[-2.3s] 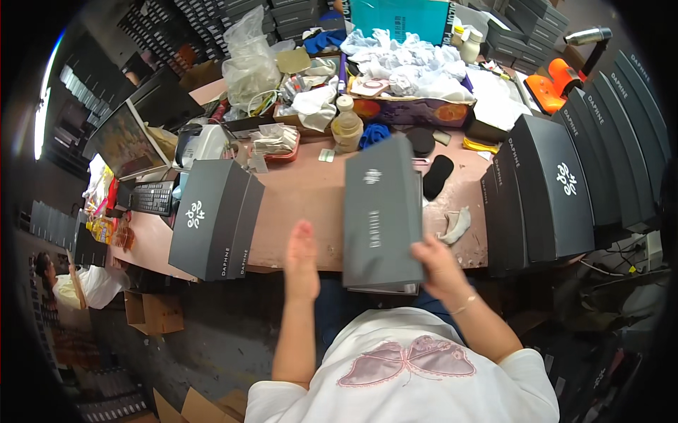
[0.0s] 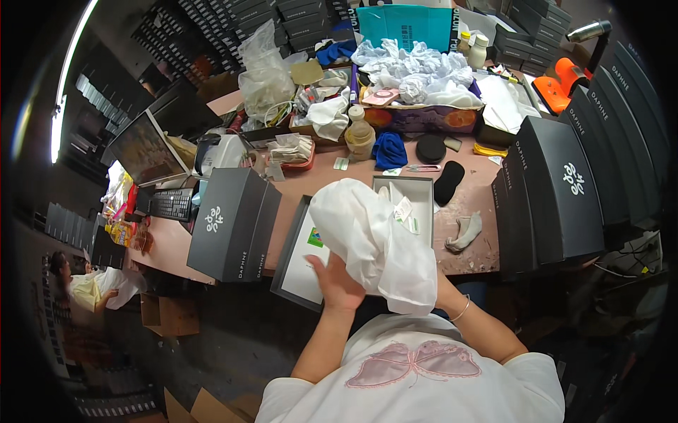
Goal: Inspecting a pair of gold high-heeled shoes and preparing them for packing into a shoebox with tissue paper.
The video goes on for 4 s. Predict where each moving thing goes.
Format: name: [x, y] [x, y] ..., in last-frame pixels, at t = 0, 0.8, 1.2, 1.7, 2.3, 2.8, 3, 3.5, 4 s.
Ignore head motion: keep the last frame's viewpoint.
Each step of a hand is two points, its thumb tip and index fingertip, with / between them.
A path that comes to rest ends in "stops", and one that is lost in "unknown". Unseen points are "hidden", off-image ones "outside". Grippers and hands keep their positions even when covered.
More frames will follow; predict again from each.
gold high-heeled shoe: hidden [390, 303] [362, 284] [358, 261] [364, 285] [379, 296] [383, 301] [387, 309] [368, 294]
white tissue shoe bag: [376, 243] [349, 271] [331, 296] [333, 295] [323, 293] [328, 294] [330, 292] [332, 294] [331, 258]
white paper stuffing ball: hidden [401, 284] [376, 282] [415, 206] stops
left hand: [327, 253]/[344, 228] [394, 274]/[409, 281] [333, 276]/[370, 267] [345, 274]/[366, 261] [337, 255]/[359, 253] [350, 255]/[368, 251] [352, 257]/[366, 252] [350, 259]/[369, 251] [332, 256]/[363, 238]
right hand: [396, 284]/[392, 249] [419, 282]/[405, 252] [387, 275]/[387, 259] [343, 273]/[355, 262] [347, 289]/[338, 275] [382, 304]/[378, 280] [358, 276]/[361, 250] [367, 296]/[359, 274] [382, 323]/[385, 277]

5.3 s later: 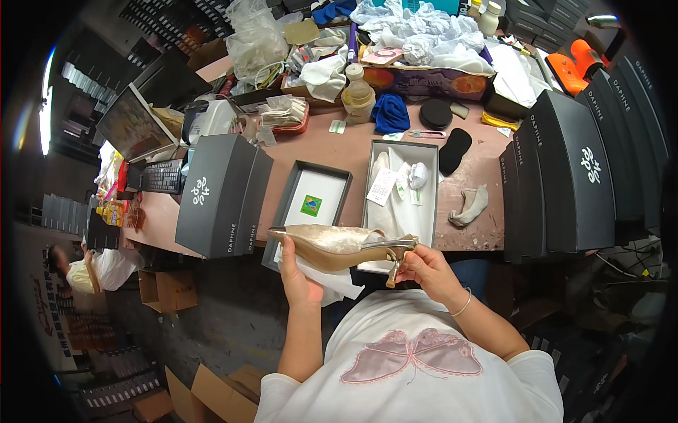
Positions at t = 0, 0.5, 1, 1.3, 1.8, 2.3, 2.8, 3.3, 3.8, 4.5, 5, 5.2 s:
gold high-heeled shoe: [341, 246] [335, 250] [336, 239] [340, 245] [337, 246] [337, 238] [362, 238] [358, 219] [336, 196] [312, 184] stops
gold high-heeled shoe: hidden hidden hidden hidden hidden hidden hidden hidden hidden [379, 220] [368, 226] [349, 196]
white tissue shoe bag: [334, 284] [328, 282] [340, 275] [326, 241] [366, 260] [362, 284] [331, 271] [332, 281] [328, 275] [285, 249] stops
white tissue shoe bag: [393, 211] [393, 211] [393, 211] [393, 211] [393, 211] [393, 211] [393, 211] [393, 211] [393, 211] [379, 220] [370, 231] [351, 248]
white paper stuffing ball: [417, 174] [417, 174] [417, 174] [417, 174] [417, 174] [417, 174] [420, 171] [367, 223] [335, 175] [314, 171] stops
left hand: [284, 239]/[298, 227] [276, 247]/[284, 231] [302, 223]/[325, 212] [333, 223]/[359, 215] [335, 230]/[361, 206] [330, 239]/[356, 226] [367, 264]/[375, 243] [385, 262]/[358, 228] [333, 223]/[333, 204] [384, 262]/[346, 222] [339, 247]/[344, 230] [308, 230]/[340, 215]
right hand: [409, 252]/[394, 257] [407, 253]/[390, 252] [380, 289]/[373, 268] [362, 305]/[364, 288] [351, 310]/[353, 298] [376, 282]/[373, 265] [417, 174]/[417, 165] [369, 242]/[372, 217] [386, 237]/[392, 195] [383, 222]/[382, 212] [367, 242]/[371, 229] [348, 306]/[343, 291]

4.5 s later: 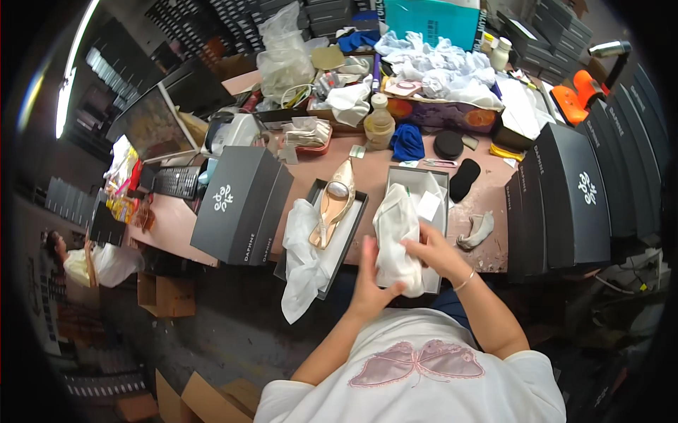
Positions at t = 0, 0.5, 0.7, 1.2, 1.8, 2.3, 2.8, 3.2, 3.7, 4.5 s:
gold high-heeled shoe: [397, 239] [388, 243] [370, 215] [423, 247] [471, 208] [392, 268] [366, 258] [374, 248] [376, 285] [386, 306]
white tissue shoe bag: [397, 239] [390, 246] [372, 261] [385, 264] [422, 219] stops
white paper stuffing ball: hidden hidden hidden hidden [492, 222] [394, 246] [402, 229] [416, 225] stops
left hand: [400, 277]/[366, 239] [359, 262]/[363, 247] [331, 243]/[360, 233] [331, 229]/[359, 230] [406, 237]/[411, 233] [364, 254]/[399, 252] [334, 253]/[370, 245] [349, 250]/[368, 237] [353, 251]/[361, 243] [361, 258]/[370, 251]
right hand: [401, 241]/[398, 233] [387, 257]/[393, 245] [366, 317]/[362, 302] [437, 257]/[435, 229] [497, 225]/[506, 203] [401, 256]/[406, 250] [396, 237]/[401, 236] [359, 263]/[366, 258] [382, 310]/[374, 294] [364, 285]/[372, 272]

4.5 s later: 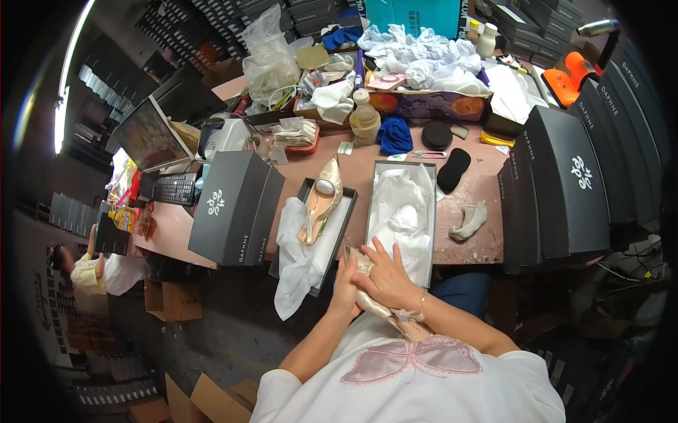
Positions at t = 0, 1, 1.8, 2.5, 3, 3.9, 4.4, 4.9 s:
gold high-heeled shoe: [376, 299] [380, 286] [354, 264] [377, 245] [388, 256] [357, 246] [379, 245] [378, 251]
white paper stuffing ball: [405, 219] [405, 219] [397, 208] [385, 237] [390, 239] [365, 246] [350, 250] hidden
left hand: [349, 253]/[358, 245] [364, 250]/[372, 242] [355, 269]/[364, 264] [377, 264]/[367, 245] [400, 282]/[383, 257] [350, 257]/[390, 237] [322, 245]/[349, 234] [319, 263]/[354, 258]
right hand: [352, 280]/[362, 266] [371, 313]/[378, 290] [398, 219]/[395, 216] [395, 251]/[391, 228] [389, 238]/[396, 205] [379, 316]/[377, 301] [435, 240]/[423, 252] [430, 242]/[421, 254]

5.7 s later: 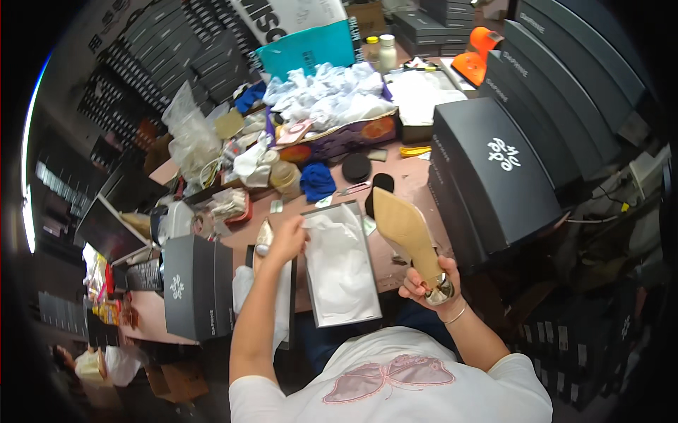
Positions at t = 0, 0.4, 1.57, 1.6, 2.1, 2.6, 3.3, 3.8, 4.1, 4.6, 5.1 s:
gold high-heeled shoe: [410, 241] [404, 245] [335, 268] [331, 262] [354, 291] [354, 297] [358, 323] [356, 316] [350, 317] [342, 324] [342, 324]
white tissue shoe bag: [339, 259] [299, 190] [329, 239] [327, 235] [312, 278] [307, 279] [314, 291] [315, 341] [314, 347] [319, 362] [318, 365]
small grayish cleaning rag: [398, 258] [398, 258] [398, 258] [398, 258] [398, 258] [398, 258] [398, 258] [414, 229] [402, 264] [341, 324] [349, 342]
left hand: [302, 230]/[306, 222] [306, 216]/[303, 212] [330, 297]/[332, 279] [328, 297]/[330, 279] [303, 283]/[299, 265] [341, 297]/[327, 270] [339, 317]/[336, 298] [345, 335]/[355, 315] [345, 341]/[342, 305] [344, 342]/[339, 316] [344, 348]/[338, 322]
right hand: [442, 256]/[415, 267] [442, 282]/[402, 274] [344, 262]/[339, 251] [342, 262]/[337, 250] [367, 281]/[343, 284] [370, 293]/[345, 286] [369, 315]/[343, 315] [407, 257]/[402, 254] [402, 271]/[401, 269] [352, 334]/[341, 328] [353, 344]/[343, 338]

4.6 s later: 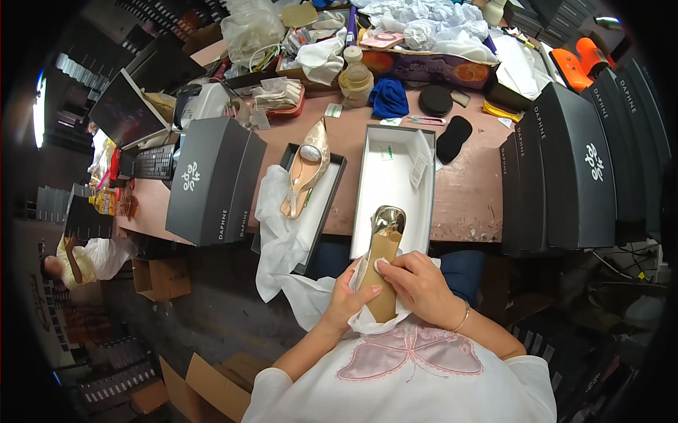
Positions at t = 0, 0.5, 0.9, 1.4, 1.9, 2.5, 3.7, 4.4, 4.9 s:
gold high-heeled shoe: [307, 168] [307, 168] [307, 168] [307, 168] [307, 168] [307, 168] [307, 168] [300, 162] [355, 202]
gold high-heeled shoe: [380, 265] [379, 266] [381, 263] [406, 272] [414, 247] [374, 216] hidden hidden hidden
white tissue shoe bag: [323, 296] [321, 299] [330, 296] [312, 271] [337, 197] [348, 211] [326, 231] [389, 206] [399, 205]
white paper stuffing ball: [310, 153] [310, 153] [310, 153] [310, 153] [310, 153] [310, 153] [310, 153] [308, 154] [359, 193]
small grayish cleaning rag: [380, 265] [382, 288] [415, 245] [476, 178] stops
left hand: [379, 289]/[376, 255] [377, 295]/[374, 261] [373, 293]/[373, 257] [369, 295]/[398, 256] [340, 221]/[344, 197] [395, 275]/[405, 262] [301, 276]/[294, 251] [305, 184]/[292, 170] [347, 230]/[349, 204]
right hand: [391, 281]/[384, 272] [389, 292]/[383, 284] [421, 247]/[417, 239] [447, 248]/[431, 210] [434, 269]/[428, 241] [382, 232]/[371, 211] [333, 301]/[315, 301] [383, 237]/[392, 198] [390, 214]/[411, 156]

